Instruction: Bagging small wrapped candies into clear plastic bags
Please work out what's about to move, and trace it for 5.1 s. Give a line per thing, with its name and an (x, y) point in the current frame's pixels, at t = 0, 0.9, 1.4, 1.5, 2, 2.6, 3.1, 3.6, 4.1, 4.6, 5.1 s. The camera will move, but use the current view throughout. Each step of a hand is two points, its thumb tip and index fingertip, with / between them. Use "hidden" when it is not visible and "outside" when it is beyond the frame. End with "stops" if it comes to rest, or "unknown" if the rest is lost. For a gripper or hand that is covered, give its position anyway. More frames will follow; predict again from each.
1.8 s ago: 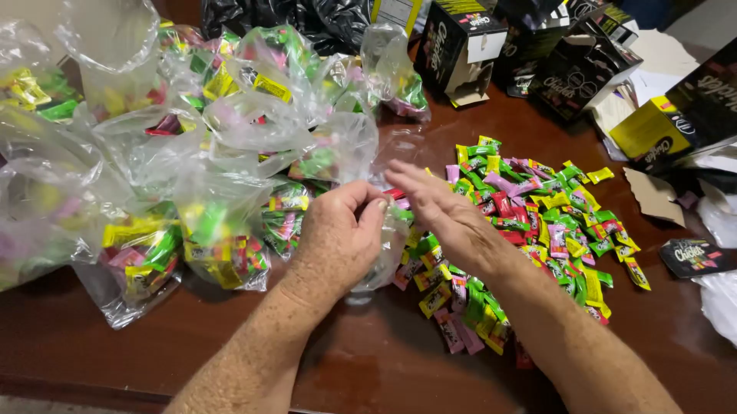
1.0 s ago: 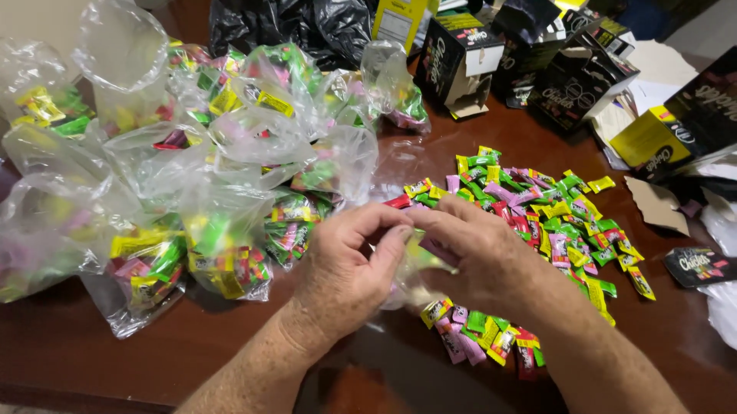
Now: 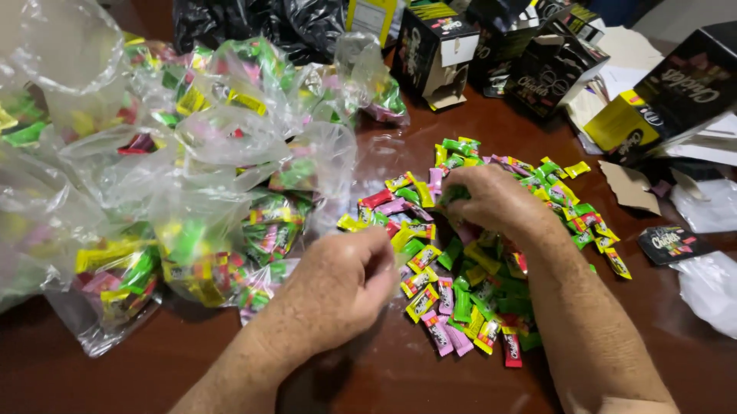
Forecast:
clear plastic bag: (271, 287) (285, 292) (285, 289) (283, 288) (394, 309) (357, 287) (386, 314) (356, 298) (385, 198) (419, 224) (509, 200)
handful of wrapped candies: (455, 198) (483, 163) (444, 208) (448, 203) (471, 171) (392, 244) hidden hidden hidden hidden hidden
left hand: (388, 267)/(378, 275) (420, 317)/(397, 323) (410, 321)/(390, 316) (408, 315)/(380, 313) (394, 282)/(383, 288) (373, 220)/(366, 239) (394, 251)/(385, 272) (379, 227)/(379, 218) (379, 217)/(379, 239) (414, 230)/(415, 269) (418, 271)/(403, 227)
right hand: (456, 211)/(445, 200) (490, 155)/(488, 157) (437, 226)/(449, 216) (451, 217)/(454, 215) (470, 176)/(460, 164) (379, 259)/(368, 249) (407, 286)/(402, 292) (399, 292)/(386, 276) (484, 176)/(489, 172) (508, 227)/(508, 236) (616, 185)/(619, 186)

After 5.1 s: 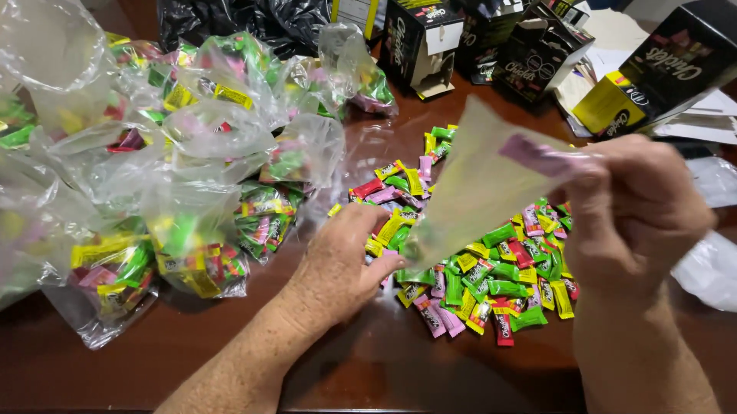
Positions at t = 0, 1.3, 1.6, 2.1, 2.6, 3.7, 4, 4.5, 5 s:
clear plastic bag: (484, 184) (329, 168) (370, 224) (369, 218) (350, 210) (353, 214) (361, 250) (369, 251) (371, 240)
handful of wrapped candies: hidden hidden (448, 191) (490, 166) (484, 163) (501, 168) (444, 203) (437, 231) hidden
left hand: (404, 258)/(388, 217) (278, 178)/(257, 186) (340, 215)/(370, 184) (355, 228)/(347, 233) (359, 253)/(354, 255) (359, 244)/(346, 249) (356, 226)/(350, 222) (356, 221)/(359, 214) (364, 213)/(367, 218)
right hand: (584, 163)/(587, 164) (437, 234)/(445, 164) (460, 202)/(456, 196) (485, 157)/(481, 141) (481, 153)/(477, 149) (503, 171)/(496, 174) (439, 217)/(454, 218) (441, 242)/(447, 247) (385, 267)/(377, 230)

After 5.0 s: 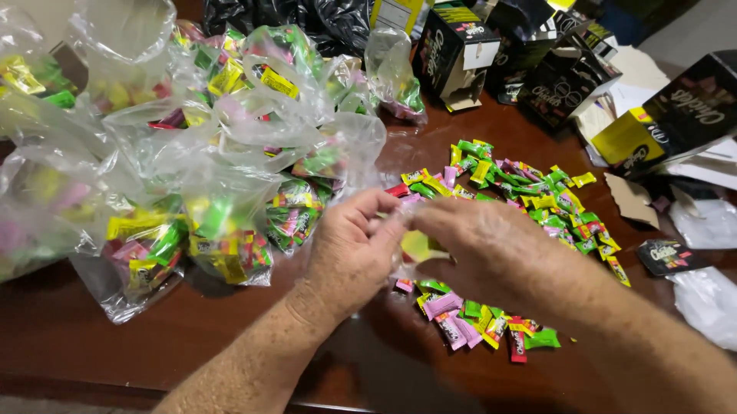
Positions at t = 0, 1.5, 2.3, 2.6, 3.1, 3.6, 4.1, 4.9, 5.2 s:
clear plastic bag: (412, 241) (404, 242) (409, 240) (413, 250) (391, 242) (363, 219) (363, 214) (383, 219) (345, 216)
handful of wrapped candies: hidden (513, 202) (528, 211) (469, 204) (440, 202) (375, 197) (377, 192) hidden hidden
left hand: (411, 214)/(413, 219) (394, 208)/(393, 214) (408, 221)/(401, 208) (414, 227)/(410, 226) (396, 204)/(391, 223) (354, 168)/(355, 204) (352, 167)/(375, 171) (352, 178)/(367, 178) (314, 167)/(331, 161)
right hand: (421, 269)/(416, 232) (522, 181)/(504, 175) (511, 191)/(504, 181) (466, 212)/(474, 211) (401, 246)/(391, 230) (418, 111)/(389, 109) (410, 136)/(365, 117) (394, 174)/(392, 168) (396, 249)/(383, 239)

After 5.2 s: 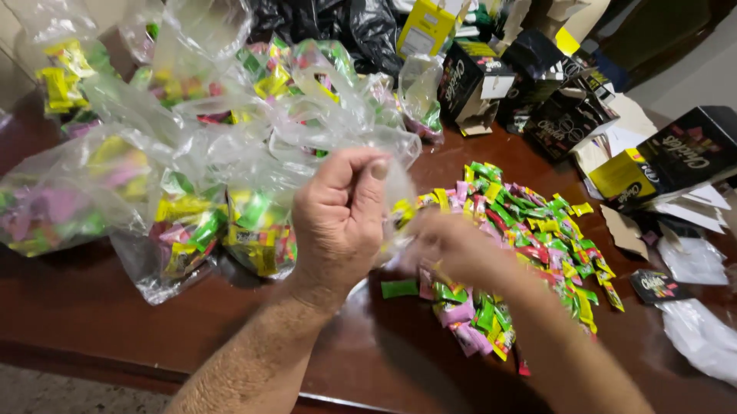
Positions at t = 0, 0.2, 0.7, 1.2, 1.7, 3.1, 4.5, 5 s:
clear plastic bag: (395, 213) (398, 230) (395, 241) (414, 208) (389, 210) (409, 224) stops
handful of wrapped candies: hidden hidden hidden hidden hidden (481, 211) hidden (447, 194)
left hand: (374, 167)/(387, 163) (403, 180)/(401, 189) (400, 179)/(409, 184) (376, 168)/(385, 173) (372, 166)/(379, 168) (401, 183)/(408, 193) (398, 183)/(405, 194) (392, 182)/(402, 191)
right hand: (419, 254)/(407, 243) (410, 298)/(412, 289) (386, 219)/(385, 220) (447, 156)/(418, 175) (401, 227)/(401, 211) (483, 199)/(473, 190) (389, 190)/(402, 191) (432, 220)/(429, 204)

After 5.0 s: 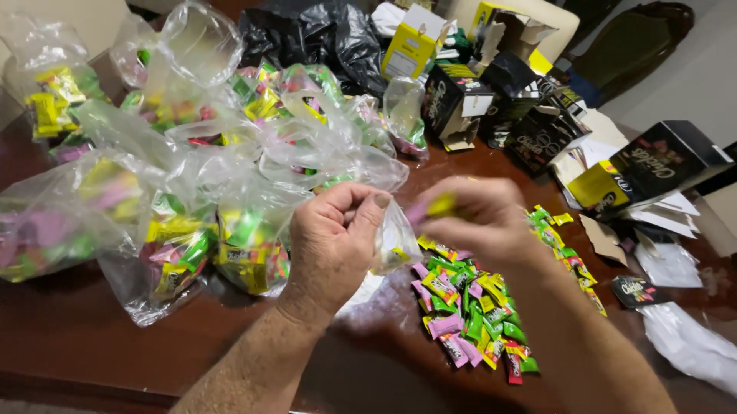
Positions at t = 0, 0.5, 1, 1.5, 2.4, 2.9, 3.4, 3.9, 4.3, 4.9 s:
clear plastic bag: (394, 241) (389, 233) (450, 221) (459, 246) (516, 259) (553, 239) (582, 226) (570, 178) (570, 180) (475, 124)
handful of wrapped candies: (431, 207) (396, 224) hidden hidden hidden hidden hidden hidden hidden hidden
left hand: (378, 197)/(387, 205) (375, 190)/(388, 199) (425, 252)/(400, 262) (449, 248)/(451, 242) (503, 282)/(490, 291) (541, 243)/(536, 245) (604, 250)/(615, 153) (517, 194)/(510, 152) (497, 181)/(508, 178) (442, 111)/(462, 108)
right hand: (417, 232)/(413, 217) (392, 237)/(381, 230) (470, 184)/(462, 200) (467, 295)/(482, 272) (537, 250)/(538, 266) (574, 215)/(566, 225) (622, 202)/(614, 200) (634, 173)/(629, 175) (627, 173)/(622, 174) (499, 240)/(504, 211)

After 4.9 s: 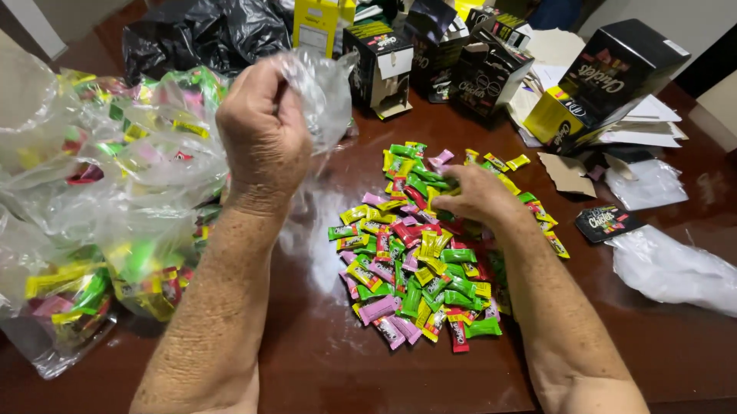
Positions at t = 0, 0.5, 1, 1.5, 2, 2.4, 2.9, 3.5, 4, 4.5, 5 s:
clear plastic bag: (320, 98) (337, 150) (335, 205) (334, 230) (341, 245) (351, 246) (376, 246) (381, 248) (330, 223) (333, 226) (340, 228)
handful of wrapped candies: hidden (449, 171) (435, 167) (451, 176) (417, 207) (357, 247) hidden hidden hidden hidden hidden
left hand: (277, 93)/(295, 84) (320, 139)/(330, 128) (318, 184)/(315, 188) (324, 200)/(319, 211) (333, 209)/(344, 208) (341, 199)/(344, 201) (374, 219)/(377, 215) (364, 215)/(376, 217) (290, 180)/(305, 185) (295, 183)/(307, 190) (303, 184)/(314, 192)
right hand: (432, 205)/(438, 171) (452, 176)/(446, 162) (435, 177)/(430, 154) (446, 154)/(443, 153) (421, 208)/(429, 209) (354, 260)/(348, 253) (377, 196)/(372, 195) (384, 218)/(372, 167) (381, 255)/(378, 210) (435, 186)/(430, 170) (430, 174)/(421, 162)

